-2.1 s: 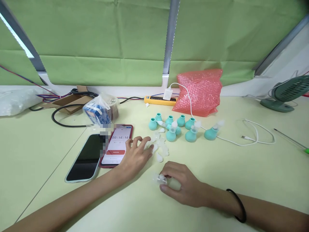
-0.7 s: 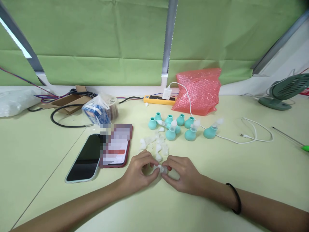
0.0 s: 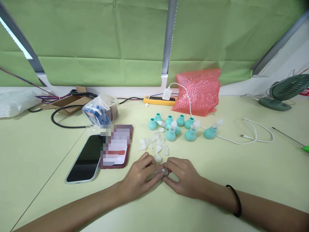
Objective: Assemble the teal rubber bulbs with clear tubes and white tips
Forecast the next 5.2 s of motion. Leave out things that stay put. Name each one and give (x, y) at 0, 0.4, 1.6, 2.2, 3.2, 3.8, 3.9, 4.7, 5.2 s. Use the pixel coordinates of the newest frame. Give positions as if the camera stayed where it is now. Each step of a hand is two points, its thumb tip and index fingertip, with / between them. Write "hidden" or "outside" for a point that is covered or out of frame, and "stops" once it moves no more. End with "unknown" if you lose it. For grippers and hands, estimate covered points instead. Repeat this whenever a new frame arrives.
left hand: (161, 173)/(166, 169) (160, 171)/(163, 169) (158, 174)/(165, 161) (159, 176)/(167, 161) (159, 176)/(164, 162) (160, 176)/(164, 165) stops

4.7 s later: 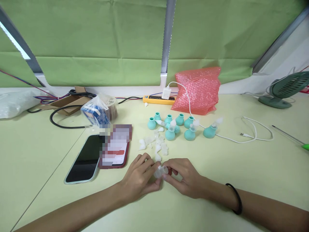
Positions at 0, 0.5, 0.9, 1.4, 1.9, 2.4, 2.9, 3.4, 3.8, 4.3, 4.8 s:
left hand: (158, 175)/(162, 166) (157, 172)/(163, 166) (158, 173)/(163, 167) (158, 174)/(163, 162) (159, 175)/(165, 167) (159, 173)/(162, 169) (156, 172)/(160, 174) (154, 171)/(157, 179) (155, 173)/(159, 176) (154, 173)/(162, 173) (153, 172)/(163, 174)
right hand: (165, 177)/(164, 173) (165, 175)/(162, 169) (166, 176)/(161, 166) (165, 175)/(161, 167) (165, 177)/(160, 166) (165, 176)/(160, 167) (166, 172)/(163, 166) (166, 171)/(162, 170) (167, 170)/(162, 169) (166, 170)/(163, 172) (166, 168)/(163, 170)

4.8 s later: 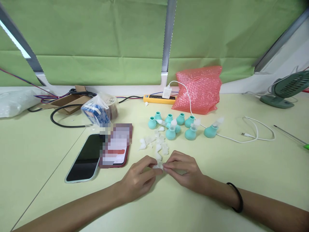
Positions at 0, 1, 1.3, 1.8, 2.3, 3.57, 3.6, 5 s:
clear plastic tube: (159, 168) (160, 171) (160, 173) (160, 174) (160, 176) (160, 168) stops
left hand: (153, 171)/(163, 174) (157, 175)/(163, 175) (156, 175)/(163, 173) (159, 177)/(163, 175) (159, 179)/(162, 178) (156, 172)/(161, 173) stops
right hand: (166, 168)/(163, 169) (168, 170)/(168, 176) (168, 169)/(168, 174) (169, 170)/(168, 174) (170, 170)/(169, 175) (167, 169)/(166, 171) (167, 169)/(166, 171) (166, 170)/(161, 168)

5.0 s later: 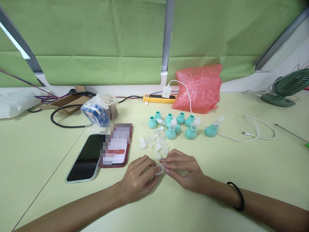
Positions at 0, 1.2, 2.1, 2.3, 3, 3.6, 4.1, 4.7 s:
clear plastic tube: (160, 169) (161, 168) (162, 174) (162, 174) (164, 175) (161, 174) stops
left hand: (159, 172)/(160, 173) (156, 172)/(158, 176) (157, 179)/(164, 175) (157, 178)/(164, 176) (158, 177)/(164, 175) (158, 178)/(164, 170) (158, 177)/(163, 172) (160, 178)/(166, 167)
right hand: (166, 170)/(161, 168) (167, 174)/(161, 156) (164, 180)/(161, 174) (165, 183)/(160, 172) (164, 179)/(163, 179) (163, 177)/(168, 183) stops

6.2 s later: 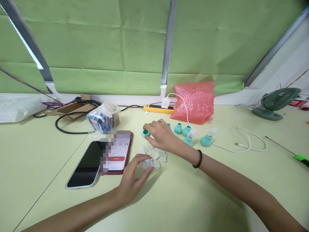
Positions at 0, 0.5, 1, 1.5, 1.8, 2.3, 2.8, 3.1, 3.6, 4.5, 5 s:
clear plastic tube: (150, 164) (152, 166) (155, 169) (161, 174) (160, 176) (160, 180) (162, 175) (163, 171) (164, 168) (163, 175) (169, 165)
small white valve cap: hidden hidden (157, 164) (158, 168) (159, 171) (159, 175) (163, 170) (164, 167) (164, 164) (162, 171) (169, 161)
teal rubber bulb: (146, 133) (164, 179) (171, 171) (175, 177) (175, 179) (173, 180) (177, 180) (177, 176) (178, 171) (176, 175) (183, 165)
white cone tip: (158, 163) (158, 163) (158, 163) (158, 163) (158, 163) (158, 163) (158, 163) (157, 164) (154, 170) (154, 175) (163, 166)
left hand: (150, 168)/(151, 160) (151, 170)/(153, 162) (153, 176)/(154, 165) (157, 178)/(159, 173) (158, 181)/(158, 176) (160, 185)/(162, 185) (150, 169)/(161, 158) (152, 166)/(160, 163) (160, 177)/(157, 170) (162, 184)/(162, 180) (158, 186)/(162, 165)
right hand: (148, 136)/(147, 133) (168, 180)/(164, 170) (168, 176)/(164, 168) (171, 177)/(168, 174) (171, 178)/(168, 178) (168, 186)/(169, 184) (166, 186)/(165, 180) (168, 178)/(165, 171) (173, 173)/(168, 170) (168, 184)/(166, 181) (177, 171)/(174, 165)

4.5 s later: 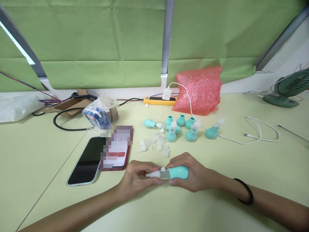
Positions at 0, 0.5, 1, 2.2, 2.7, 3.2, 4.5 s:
clear plastic tube: (165, 174) (171, 162) (194, 136) (208, 135) stops
small white valve cap: (163, 169) (171, 157) hidden hidden hidden hidden hidden
teal rubber bulb: (179, 173) (187, 161) (190, 143) (204, 141) stops
white cone tip: (154, 174) (164, 163) (195, 129) (212, 130) stops
clear plastic tube: (166, 151) (166, 151) (166, 151) (166, 151) (166, 151) (169, 160) (165, 166)
left hand: (163, 184)/(163, 179) (159, 187)/(162, 163) (154, 173)/(165, 170) (155, 175)/(166, 174) (156, 176)/(165, 175) (156, 169)/(159, 155) (152, 161)/(154, 161)
right hand: (170, 184)/(168, 180) (180, 168)/(176, 162) (191, 143)/(199, 142) (211, 126)/(213, 117) (171, 160)/(164, 151) (169, 164)/(164, 160) (166, 170)/(164, 168)

